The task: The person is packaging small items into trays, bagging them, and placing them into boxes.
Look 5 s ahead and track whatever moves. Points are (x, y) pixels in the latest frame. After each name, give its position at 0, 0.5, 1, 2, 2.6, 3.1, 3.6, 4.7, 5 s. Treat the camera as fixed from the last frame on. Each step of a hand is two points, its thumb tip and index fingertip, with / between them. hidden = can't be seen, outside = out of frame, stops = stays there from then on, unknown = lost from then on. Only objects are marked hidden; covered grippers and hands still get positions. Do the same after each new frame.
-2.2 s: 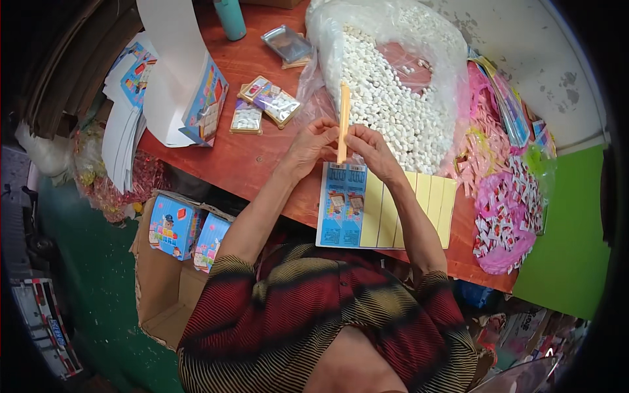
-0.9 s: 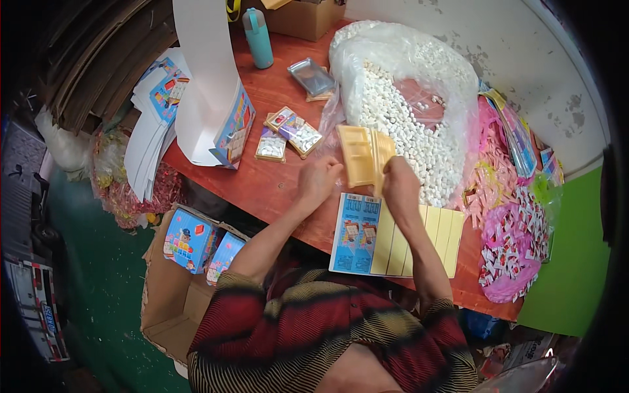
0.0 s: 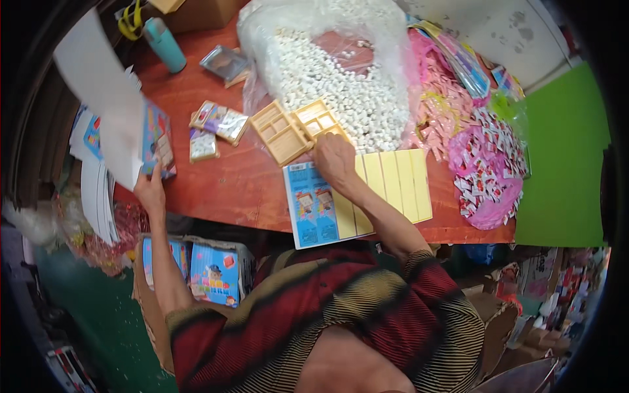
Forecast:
yellow plastic compartment tray: (322, 124) (308, 114) (319, 122) (319, 106) (308, 118) (300, 121) (312, 123) (337, 182) (342, 183)
handful of white marshmallows: hidden hidden hidden (335, 113) (320, 125) (312, 131) (320, 136) (338, 196) (344, 198)
left hand: (160, 163)/(157, 162) (268, 148)/(259, 130) (310, 119)/(309, 114) (306, 97)/(320, 92) (294, 109)/(305, 105) (287, 115)/(299, 111) (297, 114)/(311, 111) (333, 168)/(346, 170) (336, 171)/(347, 170)
right hand: (322, 148)/(326, 148) (319, 147)/(328, 148) (346, 108)/(355, 86) (355, 91)/(350, 89) (346, 73)/(352, 68) (331, 68)/(335, 53) (349, 77)/(351, 79) (448, 184)/(448, 184) (456, 183)/(456, 182)

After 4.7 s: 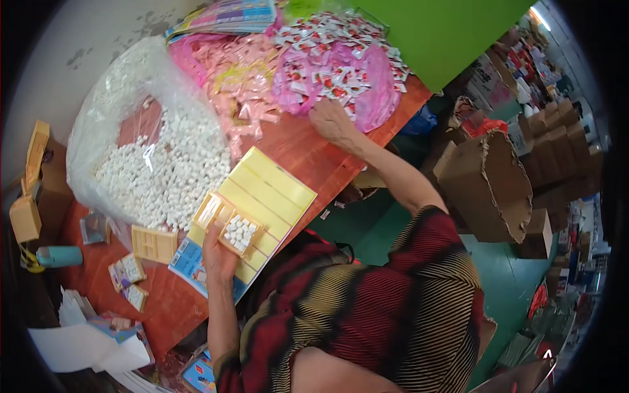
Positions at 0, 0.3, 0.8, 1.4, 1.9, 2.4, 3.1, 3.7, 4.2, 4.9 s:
yellow plastic compartment tray: (228, 225) (233, 220) (227, 220) (224, 210) (222, 210) (224, 208) (218, 207) (216, 213) (187, 221) (179, 230)
small red and white sachet: hidden (321, 109) (275, 117) hidden hidden hidden (197, 191) (196, 200) (164, 208) (157, 225)
small pink packet: hidden hidden hidden hidden (253, 112) (249, 113) (196, 187) (196, 197) (165, 209) (159, 226)
handful of white marshmallows: (240, 233) (246, 230) (242, 229) (239, 218) (235, 219) (237, 216) (232, 219) (230, 224) (200, 226) (192, 233)
left hand: (214, 221)/(226, 208) (218, 220)/(228, 207) (214, 221)/(222, 207) (209, 212)/(216, 200) (207, 208)/(212, 195) (211, 203)/(214, 191) (213, 205)/(210, 191) (208, 210)/(207, 196) (178, 223)/(177, 208) (169, 234)/(166, 221)
right hand: (319, 120)/(320, 119) (322, 113)/(323, 112) (281, 120)/(285, 116) (250, 113)/(254, 109) (253, 112)/(258, 111) (252, 114)/(259, 111) (203, 194)/(191, 185) (200, 190)/(196, 187) (223, 212)/(221, 205) (175, 178)/(167, 143)

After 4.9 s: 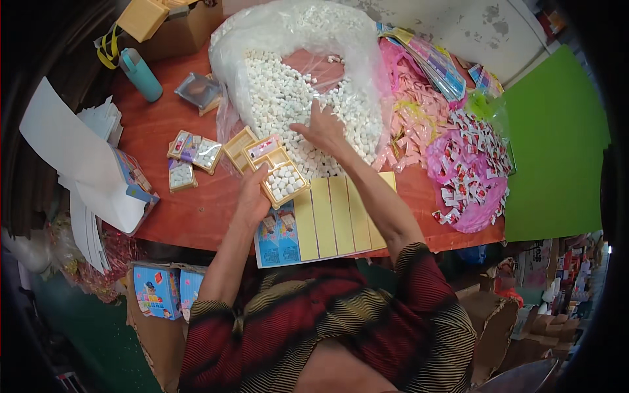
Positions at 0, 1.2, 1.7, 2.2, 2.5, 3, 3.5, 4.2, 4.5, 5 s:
yellow plastic compartment tray: (276, 170) (287, 170) (297, 190) (302, 201) (303, 204) (303, 210) (299, 198) (246, 191) (251, 201) (271, 206)
small red and white sachet: (262, 148) (275, 146) (288, 164) (295, 175) (295, 180) (292, 182) (287, 171) (227, 168) (235, 178) (254, 187)
small pink packet: (263, 150) (276, 148) (289, 166) (296, 178) (296, 183) (294, 186) (288, 175) (229, 170) (236, 181) (256, 189)
handful of white marshmallows: (285, 182) (296, 187) (303, 207) (307, 220) (310, 224) (312, 227) (306, 213) (255, 202) (259, 217) (281, 219)
left hand: (268, 164)/(271, 153) (284, 167)/(283, 155) (281, 179)/(292, 171) (284, 187)/(299, 181) (286, 191)/(301, 184) (272, 190)/(300, 183) (290, 185)/(292, 174) (236, 182)/(244, 171) (239, 193)/(247, 183) (260, 197)/(262, 183)
right hand: (303, 131)/(323, 102) (306, 162)/(304, 161) (306, 171)/(300, 173) (315, 172)/(308, 180) (313, 173)/(306, 178) (309, 171)/(303, 180) (302, 165)/(300, 170) (324, 219)/(324, 216) (289, 191)/(288, 177) (297, 190)/(292, 183)

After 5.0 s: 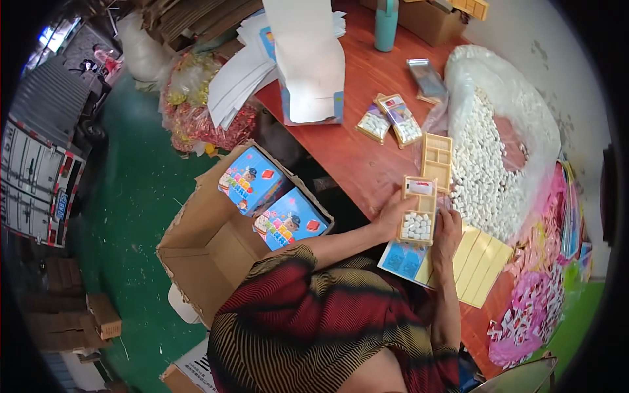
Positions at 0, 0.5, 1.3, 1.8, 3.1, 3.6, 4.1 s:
yellow plastic compartment tray: (419, 210) (430, 192) (425, 190) (442, 203) (442, 210) (452, 218) (465, 216)
blue printed label sticker: (414, 255) (409, 253) (476, 255) (468, 212) (445, 209) (460, 216) (476, 220)
yellow sticker backing sheet: (448, 260) (433, 273) (439, 263) (436, 252) stops
small red and white sachet: (421, 187) (428, 169) (430, 169) (450, 180) (454, 187) (470, 196) (485, 196)
small pink packet: (421, 189) (428, 171) (430, 170) (449, 181) (453, 189) (468, 198) (482, 198)
handful of white marshmallows: (417, 226) (431, 207) (424, 206) (438, 222) (434, 232) (441, 235) (450, 233)
left hand: (420, 197)/(427, 189) (430, 183)/(433, 175) (427, 183)/(429, 174) (445, 202)/(449, 190) (437, 198)/(441, 193) (443, 192)/(451, 199) (453, 213)/(450, 201)
right hand: (442, 217)/(443, 209) (433, 242)/(436, 236) (493, 257)/(498, 255) (488, 211)/(491, 211) (465, 218)/(450, 209) (467, 226)/(461, 220) (473, 228)/(473, 221)

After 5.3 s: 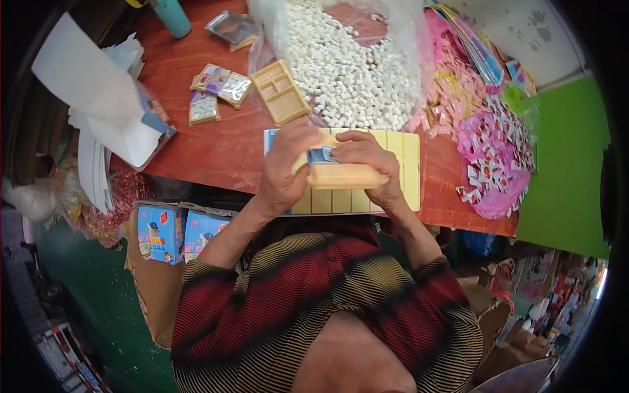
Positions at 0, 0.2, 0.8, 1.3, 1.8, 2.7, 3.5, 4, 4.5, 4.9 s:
yellow plastic compartment tray: (346, 173) (343, 154) (204, 109) (204, 106) (202, 112) stops
yellow plastic compartment tray: (280, 92) (280, 92) (277, 90) (280, 90) (278, 77) (303, 81) (306, 88) (278, 104) (291, 98) (297, 93)
blue printed label sticker: (324, 154) (277, 134) (201, 105) (199, 102) (197, 110) stops
small red and white sachet: hidden hidden (187, 93) (189, 93) (187, 106) stops
left hand: (312, 163)/(323, 145) (322, 168)/(323, 151) (202, 108)/(201, 106) (203, 103)/(188, 107) (286, 91)/(285, 83) (304, 97)/(292, 83) (300, 103)/(283, 84) (272, 98)/(279, 92) (282, 93)/(287, 89) (288, 87)/(288, 82)
right hand: (343, 174)/(338, 160) (345, 163)/(340, 155) (282, 118)/(290, 116) (290, 116)/(291, 119) (298, 105)/(304, 110) (320, 104)/(307, 104) (327, 105)/(321, 110) (314, 93)/(309, 74) (330, 95)/(332, 83) (332, 82)/(334, 72)

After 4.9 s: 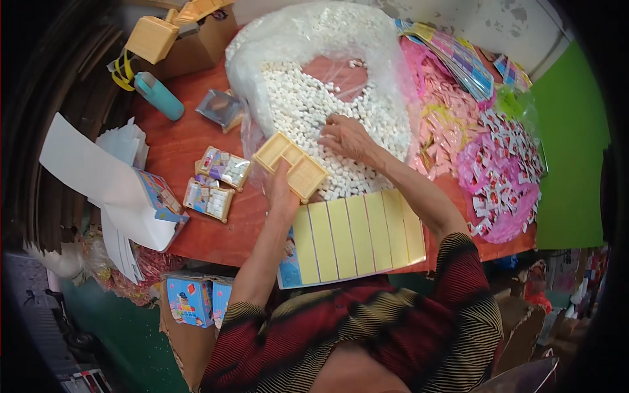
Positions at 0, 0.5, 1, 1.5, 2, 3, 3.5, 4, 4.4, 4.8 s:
yellow plastic compartment tray: (291, 166) (296, 174) (292, 172) (291, 171) (293, 182) (287, 179) stops
stack of clear plastic sleeves: (219, 107) (219, 107) (219, 107) (219, 107) (220, 103) (215, 128) stops
left hand: (282, 160)/(283, 153) (291, 172)/(293, 167) (287, 167)/(289, 162) (299, 167)/(288, 158) (293, 186)/(278, 176) (265, 101)/(263, 90) (300, 66)/(298, 50) (301, 35)/(299, 38) (310, 54)/(311, 47) (309, 117)/(307, 102)
right hand: (323, 145)/(323, 134) (272, 100)/(275, 94) (324, 153)/(327, 144) (310, 134)/(313, 131) (227, 126)/(232, 122) (301, 81)/(303, 78) (349, 52)/(351, 37) (331, 50)/(328, 24) (312, 34)/(314, 31) (308, 76)/(306, 72)

